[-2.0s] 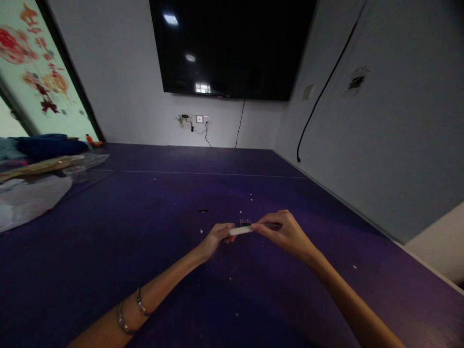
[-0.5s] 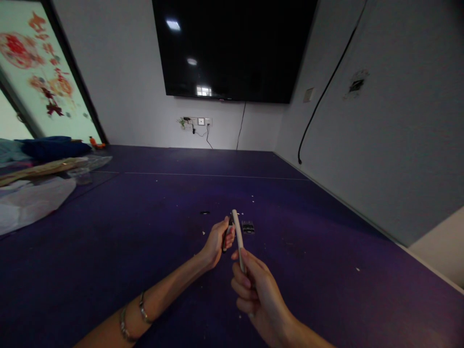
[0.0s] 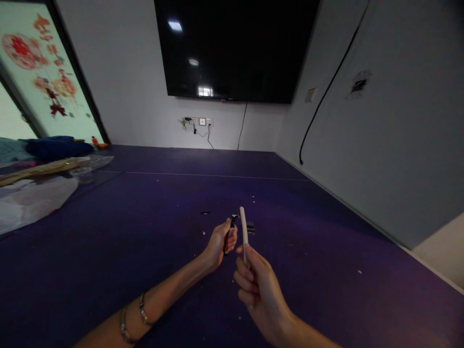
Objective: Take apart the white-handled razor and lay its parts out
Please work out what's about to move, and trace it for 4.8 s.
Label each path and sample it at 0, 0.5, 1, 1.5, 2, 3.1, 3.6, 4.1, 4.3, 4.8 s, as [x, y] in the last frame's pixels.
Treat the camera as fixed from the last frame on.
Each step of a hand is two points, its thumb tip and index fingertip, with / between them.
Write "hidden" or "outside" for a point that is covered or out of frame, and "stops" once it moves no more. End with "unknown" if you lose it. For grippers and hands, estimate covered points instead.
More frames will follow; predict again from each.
white toothbrush: [245, 238] [242, 249] [254, 202] [243, 216] [242, 218] [246, 216] [257, 222] [242, 250] stops
white and black razor handle: [230, 234] [229, 234] [224, 234] [228, 241] [229, 242] [229, 240] [220, 221] [219, 221] [219, 221] [225, 225]
left hand: [231, 216]/[233, 236] [231, 215]/[232, 235] [222, 221]/[229, 229] [226, 228]/[231, 235] [227, 231]/[231, 238] [227, 226]/[231, 235] [220, 207]/[223, 219] [219, 207]/[223, 218] [219, 207]/[224, 219] [227, 212]/[229, 226]
right hand: [246, 249]/[240, 260] [242, 256]/[234, 265] [254, 206]/[248, 208] [244, 216]/[245, 226] [244, 218]/[247, 229] [246, 216]/[246, 223] [252, 210]/[253, 222] [240, 237]/[243, 243] [240, 238]/[242, 241] [251, 223]/[250, 226]

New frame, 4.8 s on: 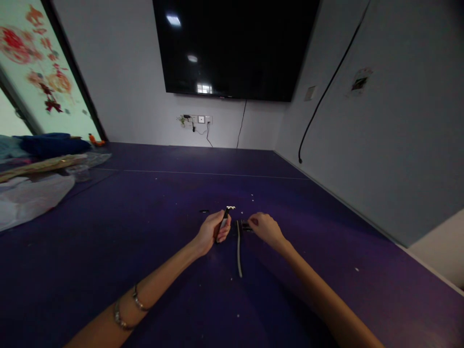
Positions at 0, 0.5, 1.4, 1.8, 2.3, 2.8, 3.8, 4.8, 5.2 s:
white and black razor handle: [223, 223] [227, 229] [224, 225] [227, 224] [235, 230] [235, 231] [236, 231] [238, 232] [234, 231]
razor cartridge with green strip: hidden hidden [248, 225] [237, 219] [238, 215] [237, 215] [237, 216] [239, 216] [237, 211]
left hand: [226, 210]/[228, 224] [234, 227]/[232, 229] [231, 222]/[230, 222] [234, 226]/[232, 226] [240, 233]/[240, 233] [241, 233]/[240, 235] [241, 233]/[241, 235] [245, 232]/[245, 235] [240, 227]/[238, 226]
right hand: [250, 221]/[249, 224] [250, 226]/[247, 224] [249, 219]/[245, 219] [243, 222]/[239, 219] [245, 216]/[240, 212] [243, 218]/[239, 212] [246, 218]/[247, 218] [249, 216]/[250, 219] [247, 213]/[245, 206]

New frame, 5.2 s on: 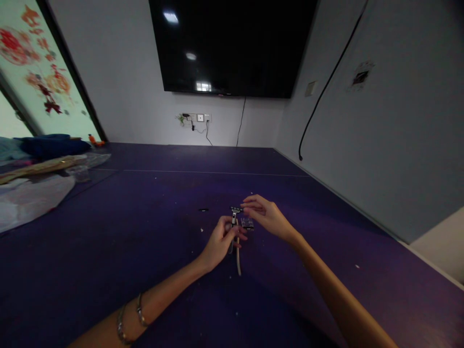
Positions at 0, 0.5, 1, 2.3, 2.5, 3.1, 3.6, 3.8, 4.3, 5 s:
white and black razor handle: [233, 229] [226, 223] [225, 222] [227, 237] stops
razor cartridge with green strip: [236, 209] [228, 201] [226, 200] [228, 221] [228, 221] [226, 220] [226, 220] [226, 220] [226, 220] hidden
black razor cartridge: [204, 210] [204, 210] [204, 210] hidden hidden [203, 210] [204, 209] [205, 209] [226, 209] [248, 219]
left hand: [239, 225]/[237, 224] [228, 213]/[231, 215] [225, 213]/[231, 214] [200, 199]/[208, 203] [200, 200]/[208, 203] [200, 212]/[203, 210] [201, 210]/[204, 211] [201, 210]/[203, 212] [222, 212]/[225, 211] [244, 222]/[245, 221]
right hand: [246, 211]/[244, 204] [238, 221]/[238, 229] [224, 233]/[226, 241] [227, 242]/[230, 250] [227, 240]/[231, 247] [263, 222]/[269, 230] [268, 221]/[275, 230] [267, 222]/[272, 230] [261, 214]/[258, 215] [255, 222]/[251, 220]

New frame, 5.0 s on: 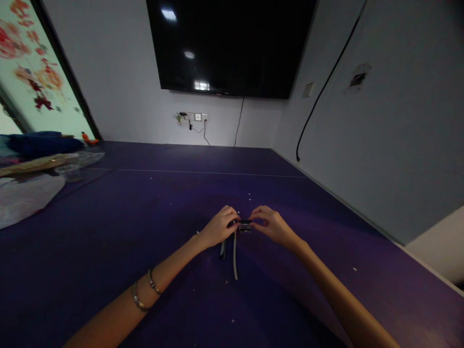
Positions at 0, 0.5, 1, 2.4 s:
left hand: [240, 224]/[242, 223] [243, 232]/[245, 213] [242, 232]/[244, 215] [230, 229]/[227, 229]

